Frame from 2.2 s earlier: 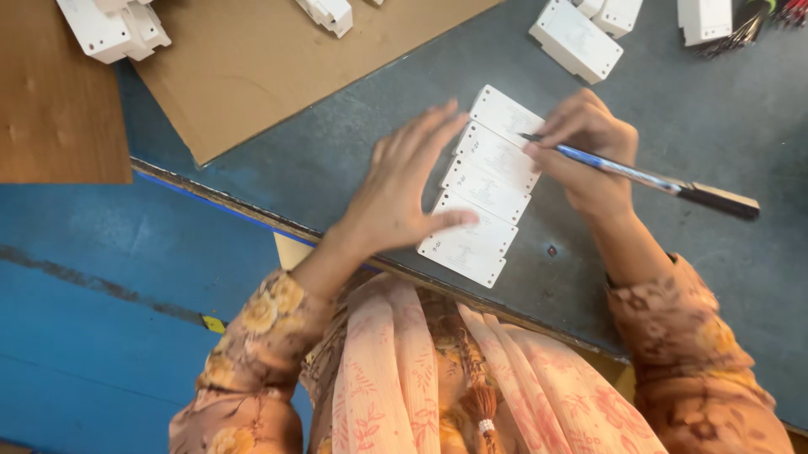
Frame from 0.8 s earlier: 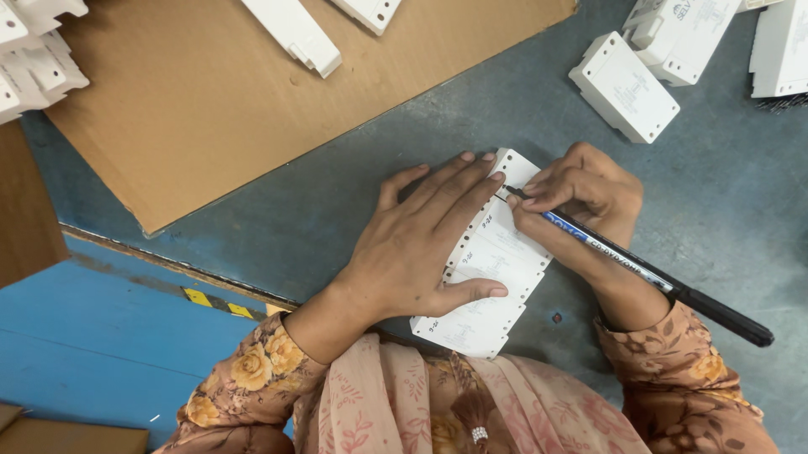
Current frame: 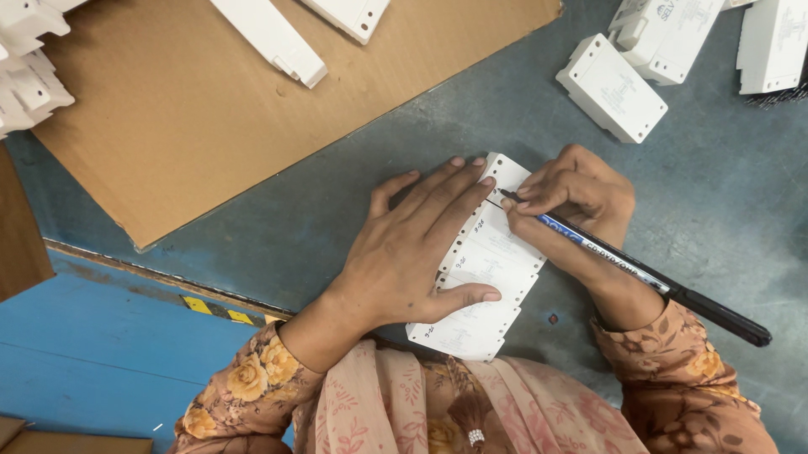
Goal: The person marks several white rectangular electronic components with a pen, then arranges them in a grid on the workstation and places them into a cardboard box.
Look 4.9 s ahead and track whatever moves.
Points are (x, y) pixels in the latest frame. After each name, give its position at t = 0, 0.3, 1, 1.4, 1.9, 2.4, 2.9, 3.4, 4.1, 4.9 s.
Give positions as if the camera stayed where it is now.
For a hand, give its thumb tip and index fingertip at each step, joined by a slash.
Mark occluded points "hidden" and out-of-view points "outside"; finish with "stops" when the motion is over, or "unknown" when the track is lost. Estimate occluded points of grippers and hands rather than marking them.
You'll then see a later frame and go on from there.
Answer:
black and blue marker pen: (635, 266) (635, 267) (637, 269) (630, 266) (664, 240) (613, 205) (508, 251) (414, 325) (414, 339) outside
row of four white LED drivers: (485, 257) (485, 257) (485, 257) (485, 257) (485, 257) (485, 257) (454, 278) (337, 340) hidden hidden
right hand: (508, 208)/(530, 210) (509, 211)/(529, 212) (510, 207)/(532, 211) (512, 201)/(533, 207) (542, 183)/(568, 186) (590, 135)/(577, 118) (496, 189)/(518, 165) (371, 280)/(374, 264) (370, 309)/(389, 301) outside

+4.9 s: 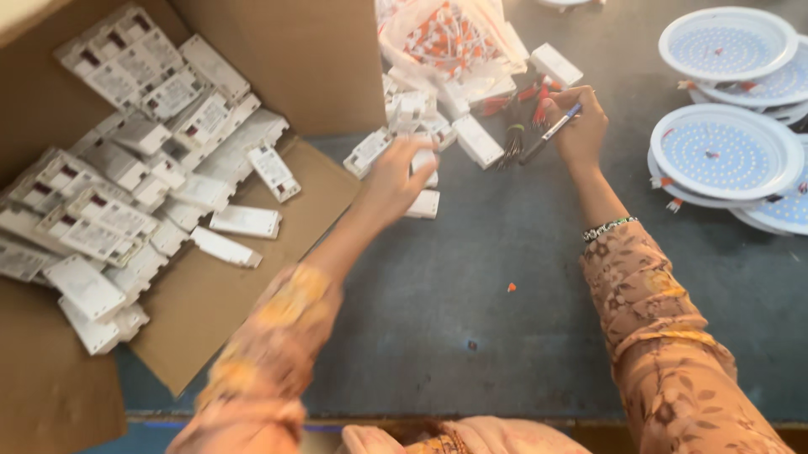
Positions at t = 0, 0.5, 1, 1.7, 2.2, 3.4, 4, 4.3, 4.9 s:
black and blue marker pen: (553, 130) (496, 136) (556, 185) (533, 65) (515, 54) (553, 224) (559, 256) (538, 245) (416, 139)
cardboard box flap: (322, 63) (322, 63) (206, 64) (251, 52) stops
black wire bundle: (513, 136) (553, 162) (588, 185) hidden hidden (566, 182) stops
red and black wire bundle: (540, 103) (554, 115) (566, 126) hidden hidden (578, 151) stops
white LED driver: hidden hidden (438, 94) (438, 94) (438, 94) (438, 94) (438, 94) (438, 94) (420, 121)
left hand: (444, 154)/(444, 135) (441, 82)/(411, 49) (341, 169)/(308, 135) (379, 60)/(346, 43) (397, 56)/(383, 10) (345, 15)/outside (337, 15)/outside (360, 77)/(343, 51) (398, 209)/(403, 186)
right hand: (536, 79)/(554, 79) (479, 126)/(504, 76) (553, 167)/(561, 132) (517, 42)/(531, 26) (483, 34)/(486, 15) (546, 182)/(552, 189) (544, 219)/(547, 219) (540, 201)/(545, 202) (396, 120)/(443, 83)

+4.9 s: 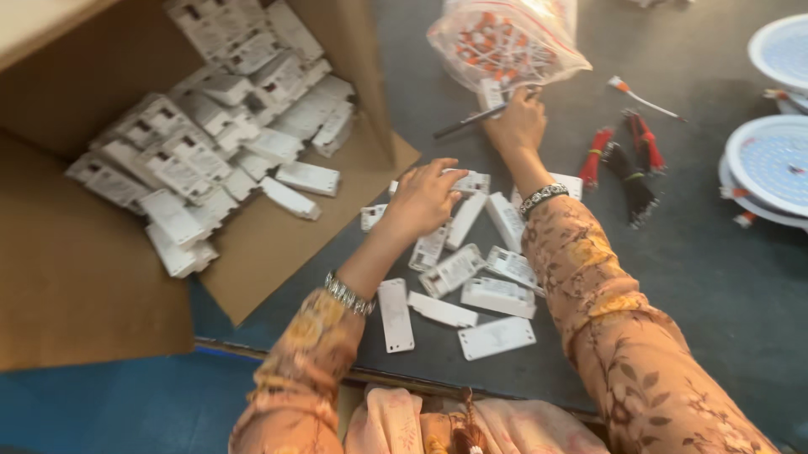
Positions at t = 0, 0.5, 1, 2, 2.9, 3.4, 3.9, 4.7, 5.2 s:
black and blue marker pen: (480, 117) (490, 168) (705, 192) (517, 371) (520, 384) (516, 368) (444, 360) (511, 361) (511, 364)
white LED driver: (395, 315) (395, 315) (395, 315) (354, 300) (382, 350) (382, 350) (375, 368) (369, 355) (369, 355)
white LED driver: (442, 310) (442, 310) (442, 310) (442, 310) (434, 298) (418, 299) (398, 342) (393, 333) (393, 333)
white LED driver: (496, 337) (496, 337) (496, 337) (479, 320) (480, 342) (484, 320) (404, 303) (356, 288) (356, 288)
white LED driver: (499, 298) (499, 298) (499, 298) (499, 298) (499, 298) (499, 298) (499, 298) (473, 313) (472, 324)
white LED driver: (491, 96) (486, 169) (486, 180) stops
left hand: (453, 185)/(461, 163) (470, 96)/(460, 57) (395, 228)/(397, 183) (338, 299)/(345, 287) (411, 296)/(417, 289) (417, 354)/(415, 285) (389, 392)/(402, 343) (439, 291)/(449, 254) (447, 260)/(452, 261)
right hand: (463, 96)/(516, 63) (485, 152)/(488, 133) (656, 117)/(632, 141) (492, 340)/(500, 325) (496, 354)/(502, 339) (498, 332)/(510, 316) (434, 325)/(439, 303) (497, 325)/(499, 310) (497, 331)/(507, 317)

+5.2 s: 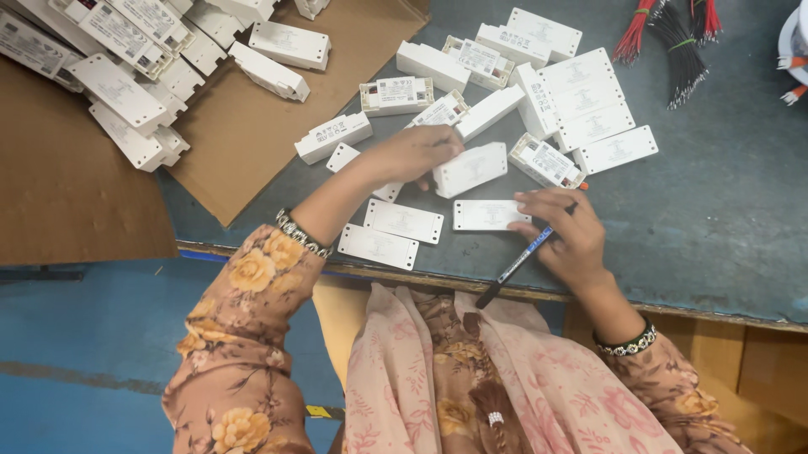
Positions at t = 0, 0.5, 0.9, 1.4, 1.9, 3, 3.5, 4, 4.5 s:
black and blue marker pen: (525, 256) (546, 243) (547, 231) (613, 221) (540, 309) (563, 297) (565, 294) stops
white LED driver: (470, 169) (491, 177) (476, 185) stops
white LED driver: (547, 163) (547, 163) (542, 165) (557, 173) (505, 270) (487, 243) stops
white LED driver: (489, 112) (489, 112) (495, 109) (477, 155) stops
white LED driver: (438, 115) (438, 115) (438, 115) (438, 115) (438, 115) (461, 86) (461, 119) stops
white LED driver: (396, 95) (396, 95) (396, 95) (396, 95) (396, 95) hidden (399, 95) (411, 95) (417, 96)
left hand: (456, 152)/(459, 155) (476, 195)/(488, 174) (477, 139)/(476, 103) (462, 151)/(469, 131) (495, 286)/(508, 257) (452, 117)/(447, 68) (383, 117)/(382, 75) (393, 59)/(387, 67) (402, 97)/(386, 68)
right hand: (510, 224)/(524, 209) (536, 212)/(558, 193) (548, 200)/(565, 175) (589, 185)/(595, 174) (530, 244)/(536, 237) (555, 236)/(561, 229) (554, 232)/(560, 228) stops

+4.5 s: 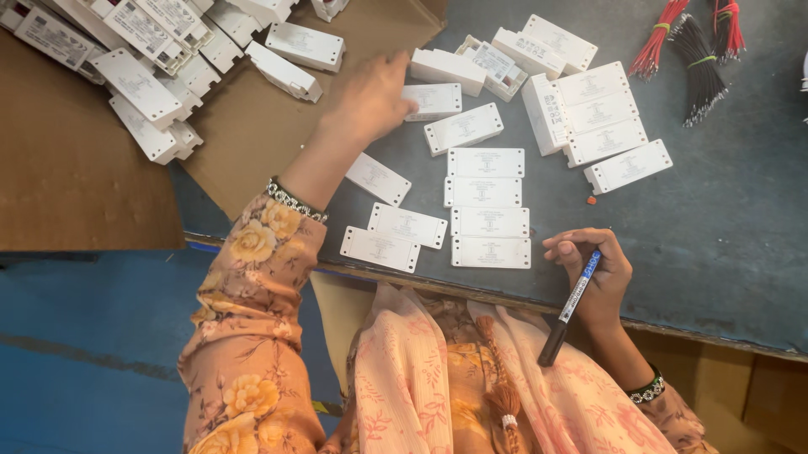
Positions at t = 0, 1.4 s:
black and blue marker pen: (571, 305) (534, 298)
white LED driver: (429, 101) (481, 105)
left hand: (415, 101)/(400, 72) (406, 294)/(439, 201)
right hand: (562, 242)/(568, 239) (521, 273)/(547, 231)

